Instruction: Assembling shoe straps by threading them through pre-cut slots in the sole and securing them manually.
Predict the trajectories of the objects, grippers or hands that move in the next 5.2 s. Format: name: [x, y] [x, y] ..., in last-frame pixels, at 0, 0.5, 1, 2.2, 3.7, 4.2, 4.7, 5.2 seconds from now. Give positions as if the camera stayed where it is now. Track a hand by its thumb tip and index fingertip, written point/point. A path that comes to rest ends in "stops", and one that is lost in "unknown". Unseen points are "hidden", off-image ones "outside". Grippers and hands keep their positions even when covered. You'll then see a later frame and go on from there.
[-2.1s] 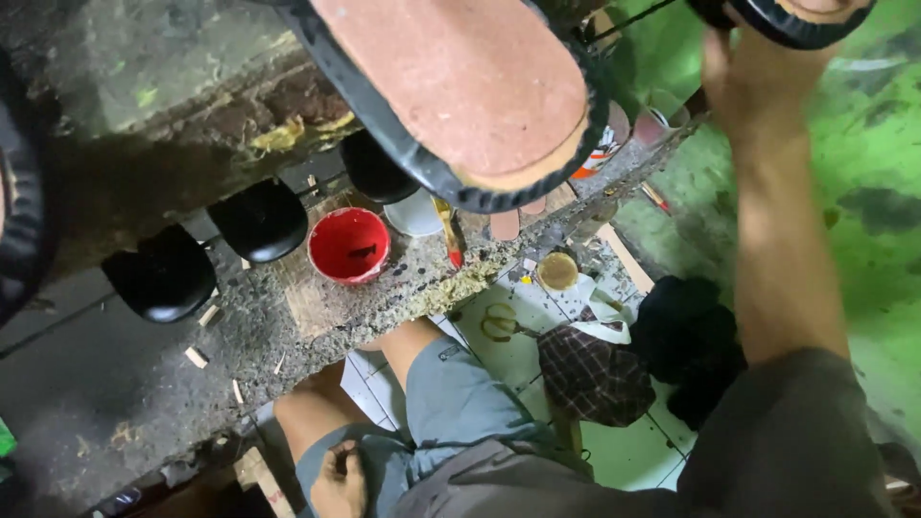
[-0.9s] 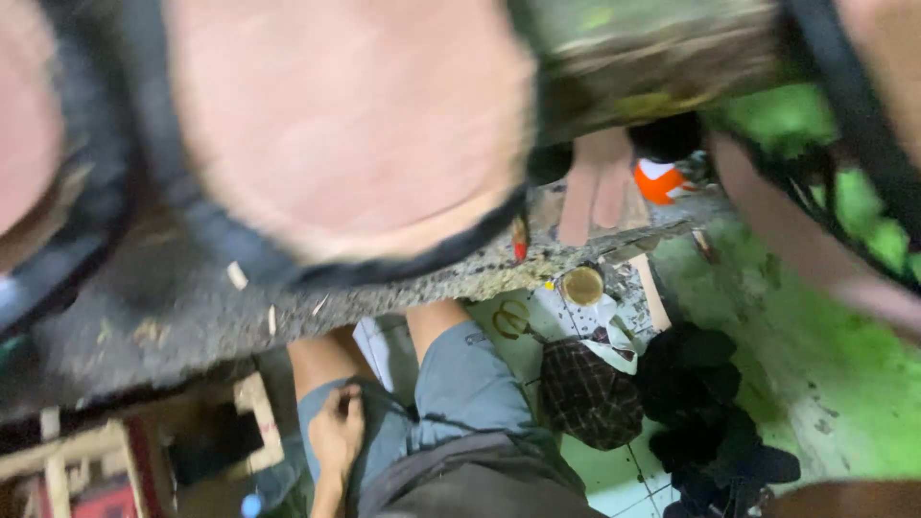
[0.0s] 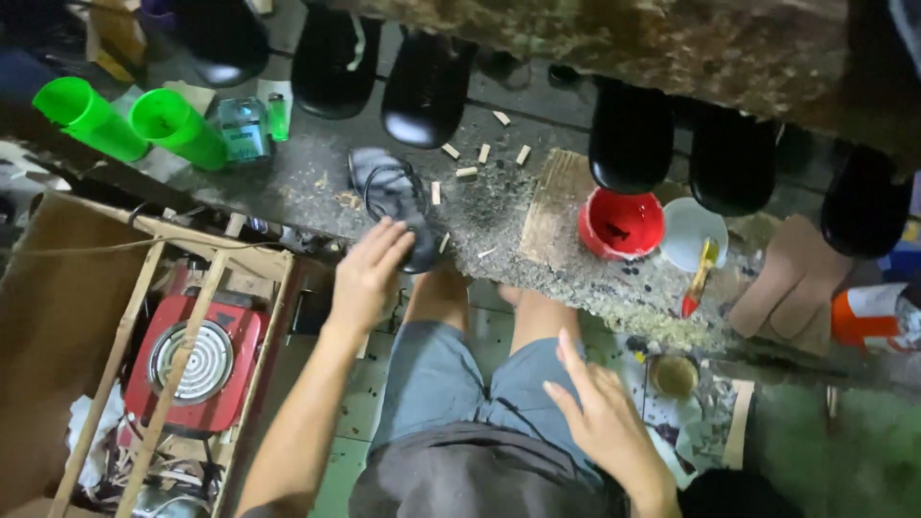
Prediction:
black strappy sandal with tan underside: [393, 206] [374, 193] [371, 173] [614, 388] [367, 194] [371, 183] [377, 182] [468, 334]
left hand: [391, 254]/[411, 235] [425, 243]/[407, 219] [424, 202]/[386, 177] [592, 440]/[624, 388] [414, 216]/[382, 192] [418, 208]/[385, 178] [421, 188]/[395, 170] [426, 290]/[461, 284]
right hand: [549, 391]/[563, 329] [545, 386]/[551, 333] [556, 396]/[562, 349] [705, 351]/[673, 320] unknown

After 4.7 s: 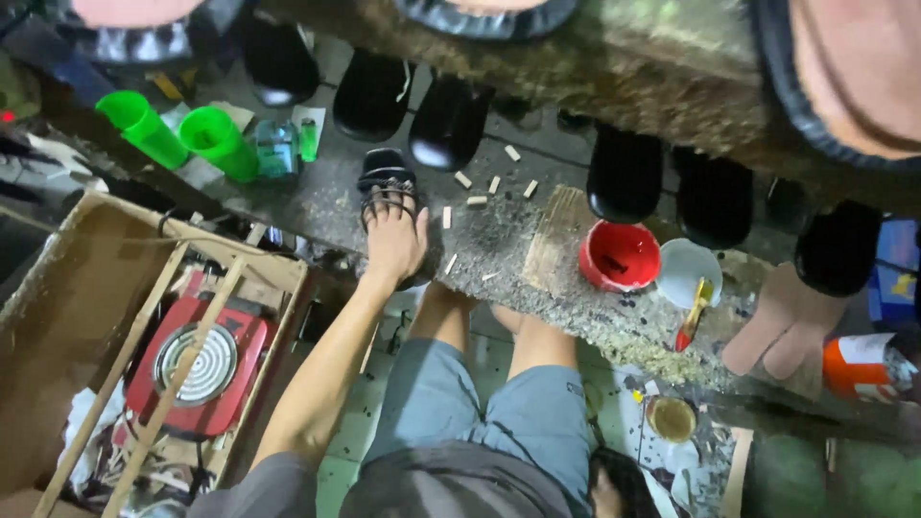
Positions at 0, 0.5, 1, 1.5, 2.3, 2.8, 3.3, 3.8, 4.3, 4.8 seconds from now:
black strappy sandal with tan underside: [389, 204] [463, 349] [468, 352] [486, 388] [484, 389] [468, 386] [481, 390] [498, 418] [495, 424] [489, 405]
left hand: [429, 212]/[406, 195] [426, 304]/[460, 302] [443, 296]/[478, 298] [459, 357]/[496, 330] [471, 369]/[508, 337] [437, 346]/[475, 321] [445, 351]/[487, 321] [472, 390]/[513, 356] [486, 402]/[519, 376] [477, 382]/[508, 344]
right hand: [601, 497]/[616, 484] [664, 369]/[699, 328] [644, 263]/[630, 265] [540, 380]/[528, 333] [530, 382]/[524, 346] [632, 254]/[631, 238] [638, 340]/[618, 306] [543, 423]/[531, 378] [535, 430]/[530, 391] [591, 345]/[585, 315]

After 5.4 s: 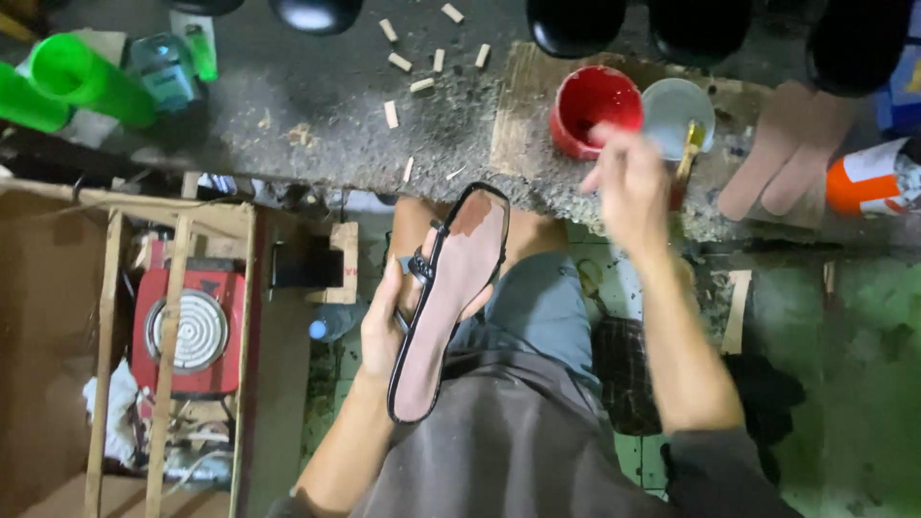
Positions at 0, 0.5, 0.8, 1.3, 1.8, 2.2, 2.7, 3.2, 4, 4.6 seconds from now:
black strappy sandal with tan underside: [443, 299] [476, 312] [477, 304] [477, 307] [475, 312] [469, 308] [441, 294] [467, 293] [469, 299] [471, 303]
left hand: [390, 260]/[439, 222] [437, 271]/[482, 234] [443, 268]/[486, 230] [452, 270]/[491, 238] [458, 280]/[492, 246] [454, 277]/[490, 246] [380, 256]/[426, 223] [421, 256]/[470, 223] [433, 259]/[482, 230] [440, 260]/[491, 242]
right hand: [612, 144]/[591, 141] [510, 297]/[496, 246] [502, 320]/[485, 274] [531, 326]/[498, 287] [514, 308]/[496, 271] [519, 272]/[501, 242] [620, 103]/[589, 124] [510, 322]/[479, 275] [493, 323]/[474, 281] [492, 329]/[481, 288]

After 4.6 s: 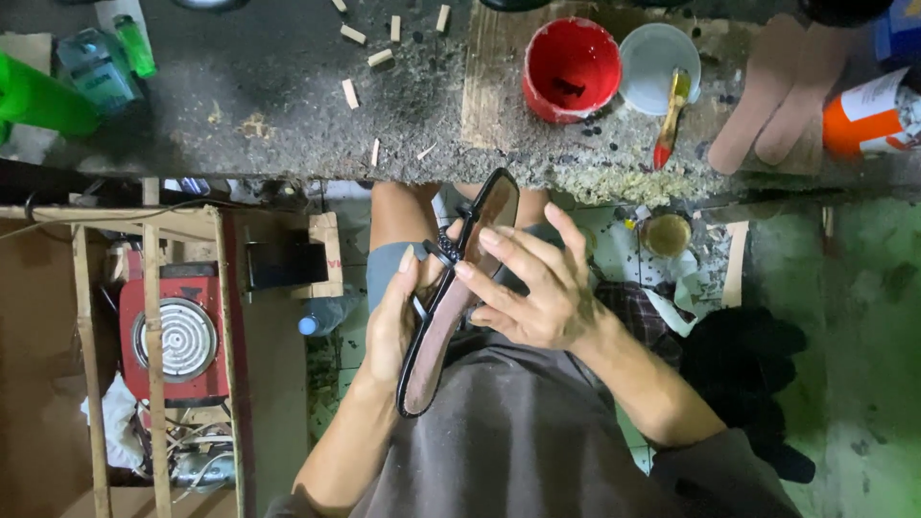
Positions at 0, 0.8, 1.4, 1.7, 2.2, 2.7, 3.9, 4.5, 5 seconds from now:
black strappy sandal with tan underside: [449, 294] [450, 291] [420, 280] [446, 273] [444, 275] [444, 266] [459, 269] [460, 256] [461, 253]
left hand: [410, 251]/[465, 225] [409, 255]/[463, 222] [368, 251]/[378, 282] [399, 245]/[444, 224] [395, 240]/[448, 221] [408, 233]/[452, 216] [416, 244]/[463, 231] [412, 239]/[464, 219] [411, 244]/[460, 226]
right hand: [473, 320]/[457, 276] [511, 291]/[473, 290] [603, 73]/[579, 101] [486, 264]/[450, 243] [480, 316]/[450, 274] [469, 295]/[450, 258] [505, 299]/[479, 267] [479, 298]/[466, 253] [474, 303]/[464, 275]

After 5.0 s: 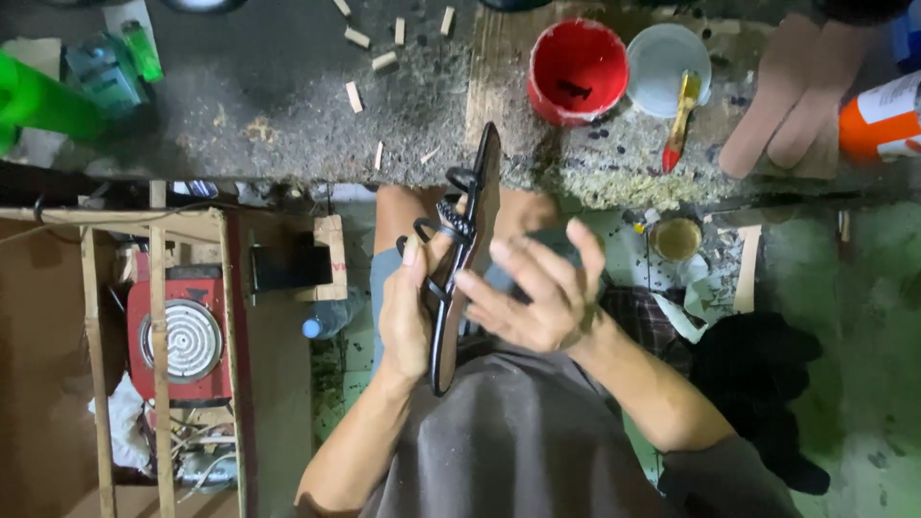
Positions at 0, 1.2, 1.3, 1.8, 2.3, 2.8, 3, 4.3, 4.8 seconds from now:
black strappy sandal with tan underside: [459, 258] [466, 258] [459, 261] [445, 261] [422, 262] [429, 250] [448, 256] [441, 250] [403, 246]
left hand: [408, 248]/[458, 230] [414, 247]/[456, 228] [408, 233]/[464, 205] [413, 234]/[460, 231] [368, 243]/[403, 222] [369, 236]/[407, 204] [387, 239]/[427, 209] [386, 245]/[410, 213] [335, 239]/[378, 203]
right hand: [473, 308]/[462, 280] [476, 309]/[459, 277] [471, 327]/[452, 292] [462, 315]/[467, 261] [579, 64]/[559, 61] [548, 164]/[549, 128] [476, 284]/[457, 231] [448, 363]/[426, 330] [562, 59]/[607, 13]

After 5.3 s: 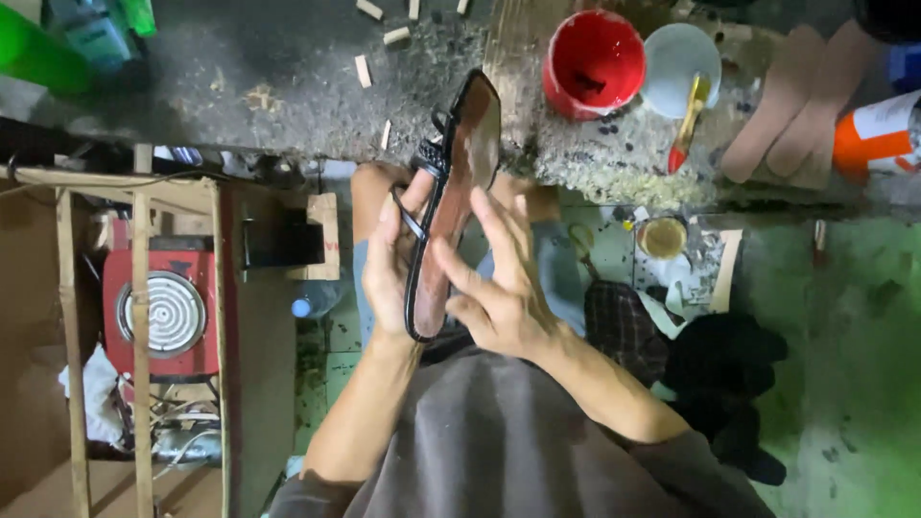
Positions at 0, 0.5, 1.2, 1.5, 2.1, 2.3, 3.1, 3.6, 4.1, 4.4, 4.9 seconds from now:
black strappy sandal with tan underside: [452, 203] [451, 209] [453, 216] [457, 214] [462, 204] [432, 211] [400, 206] [441, 207] [460, 238] [466, 263] [476, 278]
left hand: [390, 212]/[425, 167] [395, 227]/[427, 187] [396, 227]/[432, 191] [398, 220]/[433, 184] [392, 207]/[424, 172] [386, 206]/[422, 180] [307, 205]/[372, 173] [349, 226]/[388, 160] [373, 227]/[417, 172] [395, 208]/[454, 173] [442, 199]/[487, 208]
right hand: [452, 308]/[434, 243] [452, 311]/[426, 270] [444, 357]/[421, 313] [450, 342]/[423, 304] [436, 349]/[403, 308] [478, 297]/[461, 241] [582, 54]/[649, 2] [456, 293]/[420, 259] [451, 327]/[423, 278] [449, 347]/[417, 300] [461, 351]/[428, 300]

